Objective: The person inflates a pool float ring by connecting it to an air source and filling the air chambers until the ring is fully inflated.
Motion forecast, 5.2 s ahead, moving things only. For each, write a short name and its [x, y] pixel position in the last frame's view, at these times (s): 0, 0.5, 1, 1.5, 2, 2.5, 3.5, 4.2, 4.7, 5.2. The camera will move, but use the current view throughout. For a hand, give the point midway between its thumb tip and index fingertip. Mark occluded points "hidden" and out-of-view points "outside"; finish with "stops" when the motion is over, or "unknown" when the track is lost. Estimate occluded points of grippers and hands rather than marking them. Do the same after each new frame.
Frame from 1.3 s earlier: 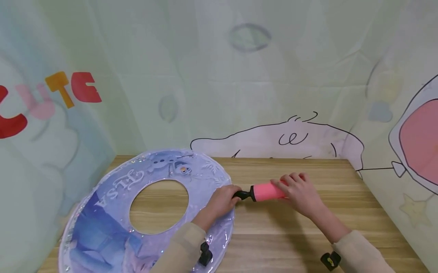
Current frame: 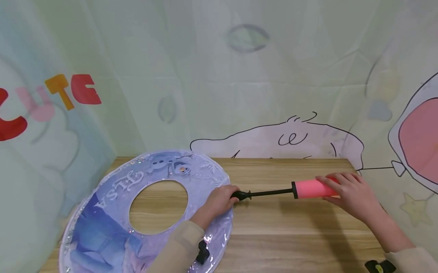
pink and black hand pump: [301, 190] [288, 192] [272, 192] [264, 193] [271, 194] [283, 193] [289, 192] [268, 192] [264, 192] [272, 193]
right hand: [310, 188] [292, 192] [274, 191] [265, 191] [273, 193] [286, 192] [295, 191] [270, 191] [265, 192] [276, 192]

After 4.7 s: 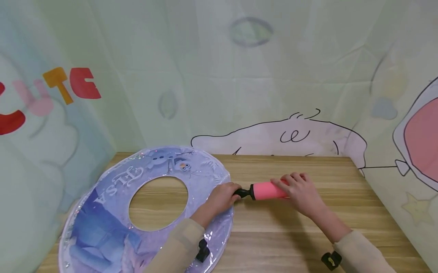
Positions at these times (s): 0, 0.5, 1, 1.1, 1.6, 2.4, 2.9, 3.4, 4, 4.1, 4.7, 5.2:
pink and black hand pump: [266, 190] [273, 191] [287, 191] [289, 191] [302, 190] [277, 190] [265, 190] [268, 193] [282, 192] [286, 191] [303, 190] [286, 190]
right hand: [267, 190] [277, 190] [289, 190] [295, 190] [310, 189] [280, 189] [265, 187] [270, 192] [287, 191] [291, 191] [308, 189] [291, 189]

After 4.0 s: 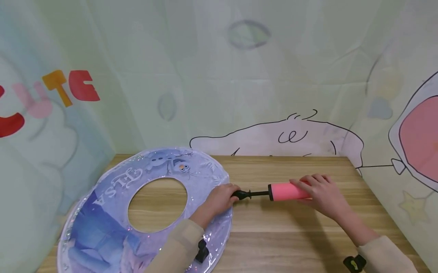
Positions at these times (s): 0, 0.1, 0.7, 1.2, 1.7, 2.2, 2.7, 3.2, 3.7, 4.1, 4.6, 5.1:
pink and black hand pump: [281, 192] [284, 191] [301, 189] [285, 189] [270, 190] [264, 190] [270, 191] [285, 190] [300, 188] [291, 191] [276, 191] [264, 192]
right hand: [286, 191] [289, 191] [306, 188] [289, 189] [271, 189] [264, 189] [272, 190] [287, 189] [308, 186] [294, 190] [278, 189] [264, 190]

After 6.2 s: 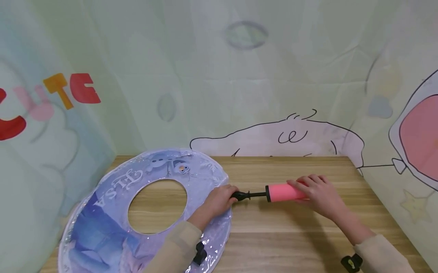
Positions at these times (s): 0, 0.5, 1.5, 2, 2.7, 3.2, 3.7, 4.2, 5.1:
pink and black hand pump: [279, 193] [294, 190] [274, 189] [262, 191] [273, 191] [288, 189] [294, 188] [273, 190] [267, 191]
right hand: [282, 192] [299, 189] [276, 187] [261, 188] [276, 190] [292, 187] [300, 186] [275, 188] [268, 190]

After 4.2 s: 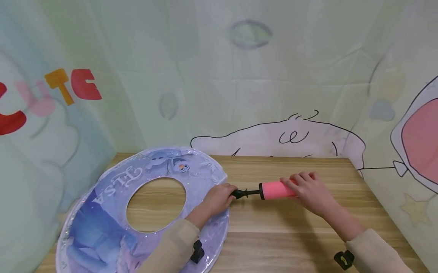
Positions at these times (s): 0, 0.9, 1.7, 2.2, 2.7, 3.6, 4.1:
pink and black hand pump: [273, 190] [266, 191] [289, 190] [292, 188] [274, 190] [268, 192] [284, 190]
right hand: [275, 189] [268, 190] [295, 187] [295, 187] [276, 189] [269, 190] [290, 190]

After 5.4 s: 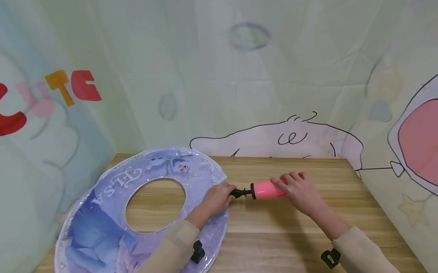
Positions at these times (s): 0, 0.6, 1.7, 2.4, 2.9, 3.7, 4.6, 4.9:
pink and black hand pump: [266, 190] [261, 190] [292, 188] [271, 190] [260, 192] [276, 191] [292, 189] [277, 189]
right hand: [267, 187] [262, 189] [295, 186] [273, 188] [260, 190] [279, 191] [296, 187] [280, 188]

